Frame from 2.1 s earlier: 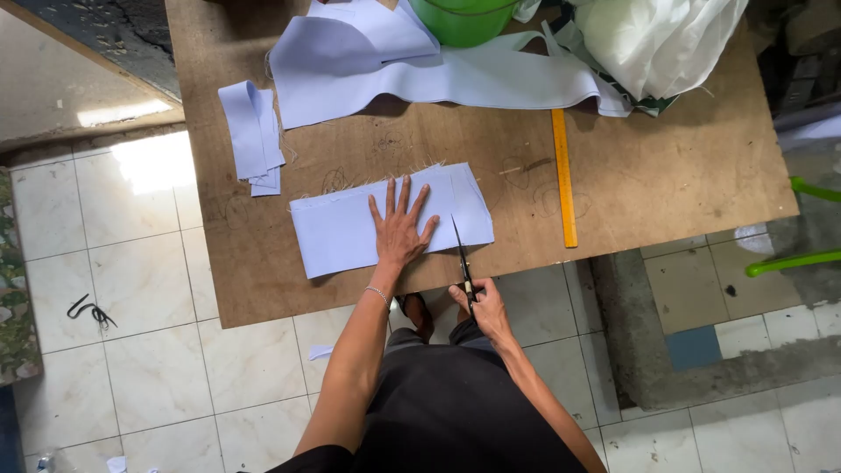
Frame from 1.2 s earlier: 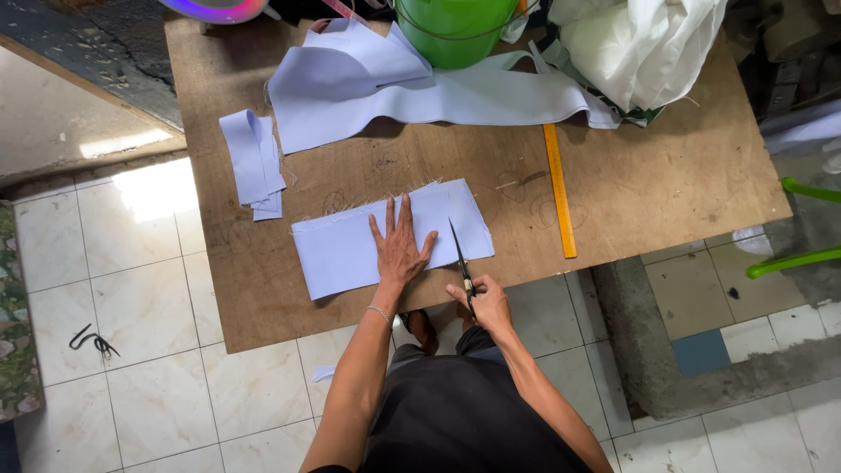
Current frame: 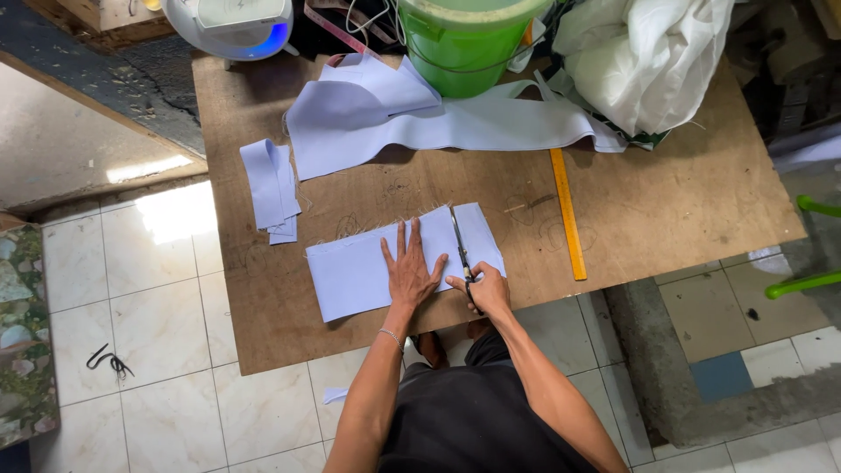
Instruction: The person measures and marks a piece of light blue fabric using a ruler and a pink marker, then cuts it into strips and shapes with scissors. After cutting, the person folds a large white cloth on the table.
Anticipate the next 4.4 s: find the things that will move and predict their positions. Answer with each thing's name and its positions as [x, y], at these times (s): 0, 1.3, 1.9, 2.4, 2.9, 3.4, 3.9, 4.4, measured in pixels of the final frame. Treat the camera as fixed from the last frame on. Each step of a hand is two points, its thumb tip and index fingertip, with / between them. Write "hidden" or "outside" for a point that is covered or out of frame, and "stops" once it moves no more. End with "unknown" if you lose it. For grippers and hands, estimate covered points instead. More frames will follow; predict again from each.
black tailor scissors: [465, 261] [537, 250] [511, 236] [510, 243] stops
folded light blue fabric rectangle: [388, 263] [411, 244] [428, 229] [432, 235] [425, 236] [424, 246] stops
orange ruler: [568, 214] [568, 214] [568, 214] [568, 214] [563, 218] [443, 250] [358, 199] [365, 173]
small light blue fabric offcut: [481, 238] [540, 216] stops
left hand: [447, 254]/[417, 218] [435, 267]/[407, 232] [444, 238]/[432, 211] [441, 279]/[429, 266] [413, 260]/[399, 228] [407, 217]/[405, 212] [365, 208]/[366, 188] [363, 179]/[367, 173]
right hand: [447, 281]/[467, 281] [545, 287]/[555, 264] [508, 276]/[520, 254] [571, 225]/[585, 212] [560, 229]/[569, 224] [439, 270]/[452, 264] [439, 281]/[443, 272] [436, 274]/[441, 269]

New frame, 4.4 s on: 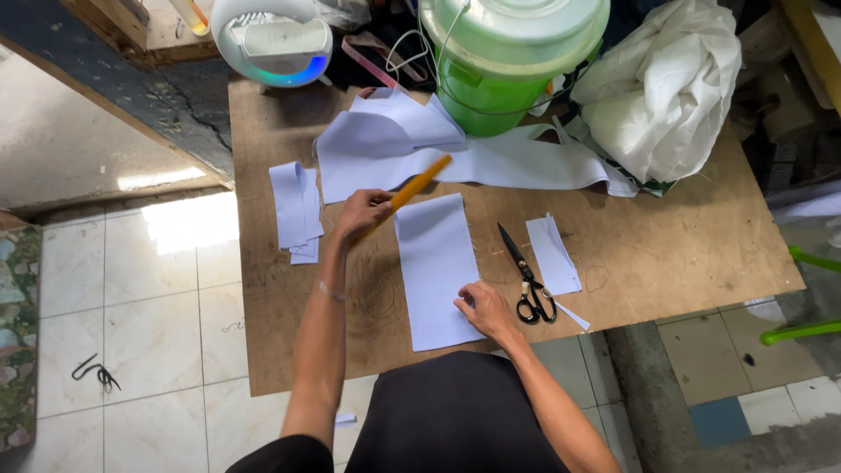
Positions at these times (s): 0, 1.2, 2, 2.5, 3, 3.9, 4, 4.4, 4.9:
orange ruler: [398, 201] [386, 212] [385, 207] [389, 209] [401, 203] [385, 206] stops
pink marker: hidden hidden hidden hidden [614, 112] [501, 215] [477, 228] [464, 214] [437, 214]
large crumpled white cloth: [657, 92] [657, 92] [657, 92] [664, 91] [744, 81] [714, 86] stops
left hand: [394, 206]/[397, 200] [366, 218]/[374, 210] [367, 218]/[372, 213] [367, 218]/[374, 211] [376, 212]/[385, 206] [368, 218]/[372, 215] stops
right hand: [457, 303]/[461, 298] [578, 264]/[585, 255] [531, 283]/[538, 277] [609, 154]/[608, 148] [635, 126]/[639, 120] [490, 214]/[498, 210] [469, 230]/[474, 223] [461, 214]/[460, 209] [437, 219]/[435, 216]

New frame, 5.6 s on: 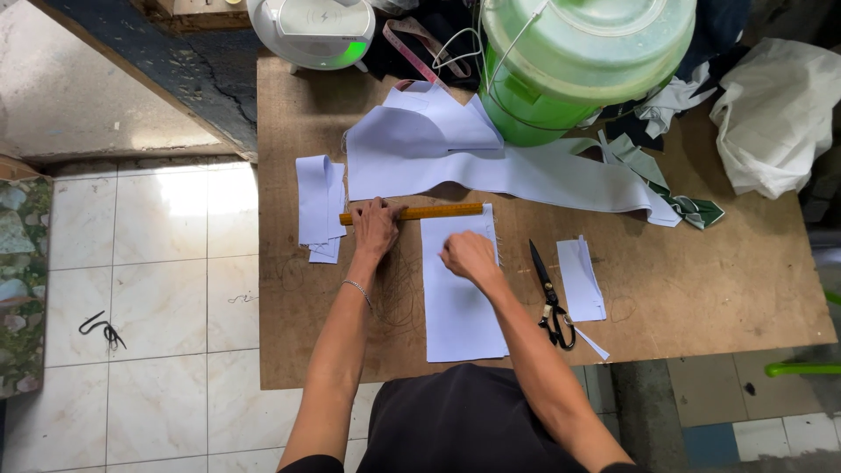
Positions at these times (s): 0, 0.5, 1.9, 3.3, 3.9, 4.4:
orange ruler: [411, 213] [413, 211] [490, 291] stops
pink marker: [487, 280] [500, 323] [514, 345] [514, 323] [501, 199] [532, 379]
left hand: [390, 219]/[404, 213] [391, 218]/[400, 216] [493, 312]/[487, 270] [496, 313]/[487, 264] stops
right hand: [442, 252]/[449, 258] [500, 326]/[497, 325] [518, 349]/[514, 343] [505, 329]/[504, 328] [490, 200]/[490, 208] [526, 383]/[527, 383]

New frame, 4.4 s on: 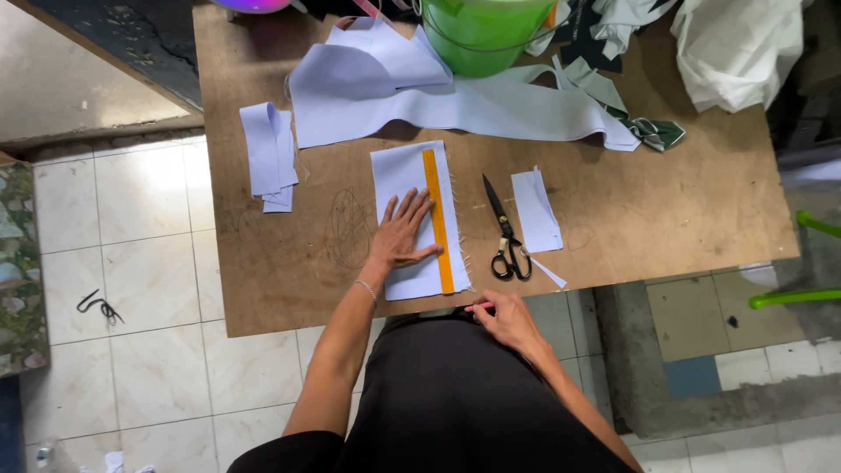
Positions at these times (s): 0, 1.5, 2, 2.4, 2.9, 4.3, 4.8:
orange ruler: [438, 221] [379, 270] [378, 269] [384, 243] [368, 225] [376, 230] [374, 230]
pink marker: [480, 306] [467, 321] [385, 307] [382, 298] [423, 321] [422, 292] [421, 287]
left hand: [445, 248]/[434, 199] [360, 274]/[367, 264] [359, 273]/[367, 263] [390, 266]/[376, 251] [366, 242]/[365, 233] [373, 246]/[374, 240] [374, 248]/[372, 242]
right hand: [474, 310]/[476, 310] [465, 309]/[469, 303] [400, 293]/[395, 285] [396, 287]/[398, 287] [433, 311]/[435, 310] [433, 286]/[432, 281] [430, 282]/[429, 276]

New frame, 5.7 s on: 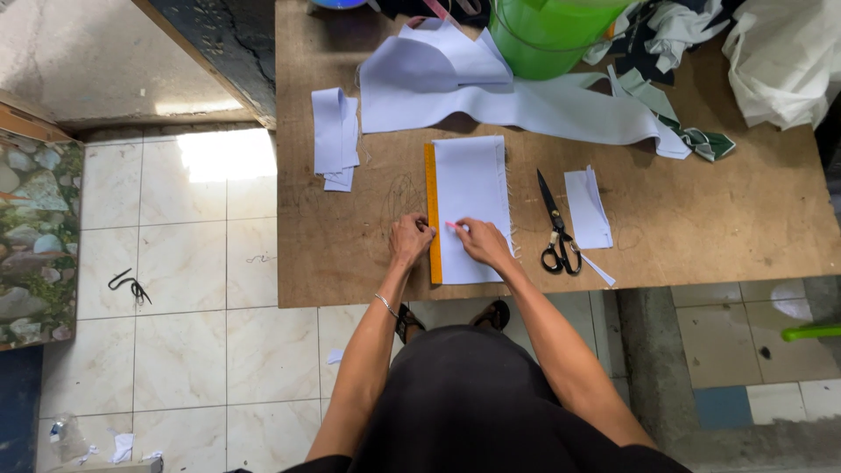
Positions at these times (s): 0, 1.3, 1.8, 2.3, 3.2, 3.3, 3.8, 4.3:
black tailor scissors: [557, 223] [557, 223] [561, 221] [553, 308] [518, 310] [519, 313] [516, 291] [517, 307]
orange ruler: [432, 213] [395, 212] [383, 207] stops
pink marker: [457, 227] [566, 243] [649, 198] stops
left hand: [432, 230]/[428, 224] [392, 227]/[388, 219] [488, 232]/[476, 216] [484, 238]/[478, 227] [485, 239]/[480, 225] stops
right hand: [456, 229]/[455, 226] [568, 250]/[568, 257] [555, 258]/[564, 240] [538, 326]/[555, 311] [502, 329]/[516, 326] [504, 330]/[517, 327] [497, 303]/[515, 305] [499, 321]/[514, 323]

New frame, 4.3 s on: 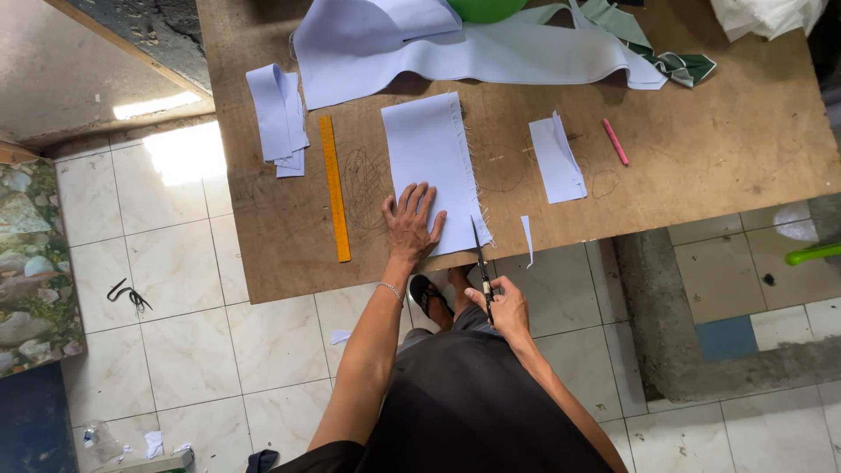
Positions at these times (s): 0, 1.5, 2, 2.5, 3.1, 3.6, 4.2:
black tailor scissors: [484, 275] [472, 236] [468, 215] [465, 193] [461, 174] [459, 160] [455, 148]
left hand: [444, 210]/[435, 189] [442, 212]/[418, 174] stops
right hand: [468, 292]/[486, 291] [452, 252]/[468, 255] [449, 231]/[466, 235] [445, 205]/[461, 214] [442, 185]/[459, 192] [436, 170]/[455, 178] [431, 147]/[451, 162]

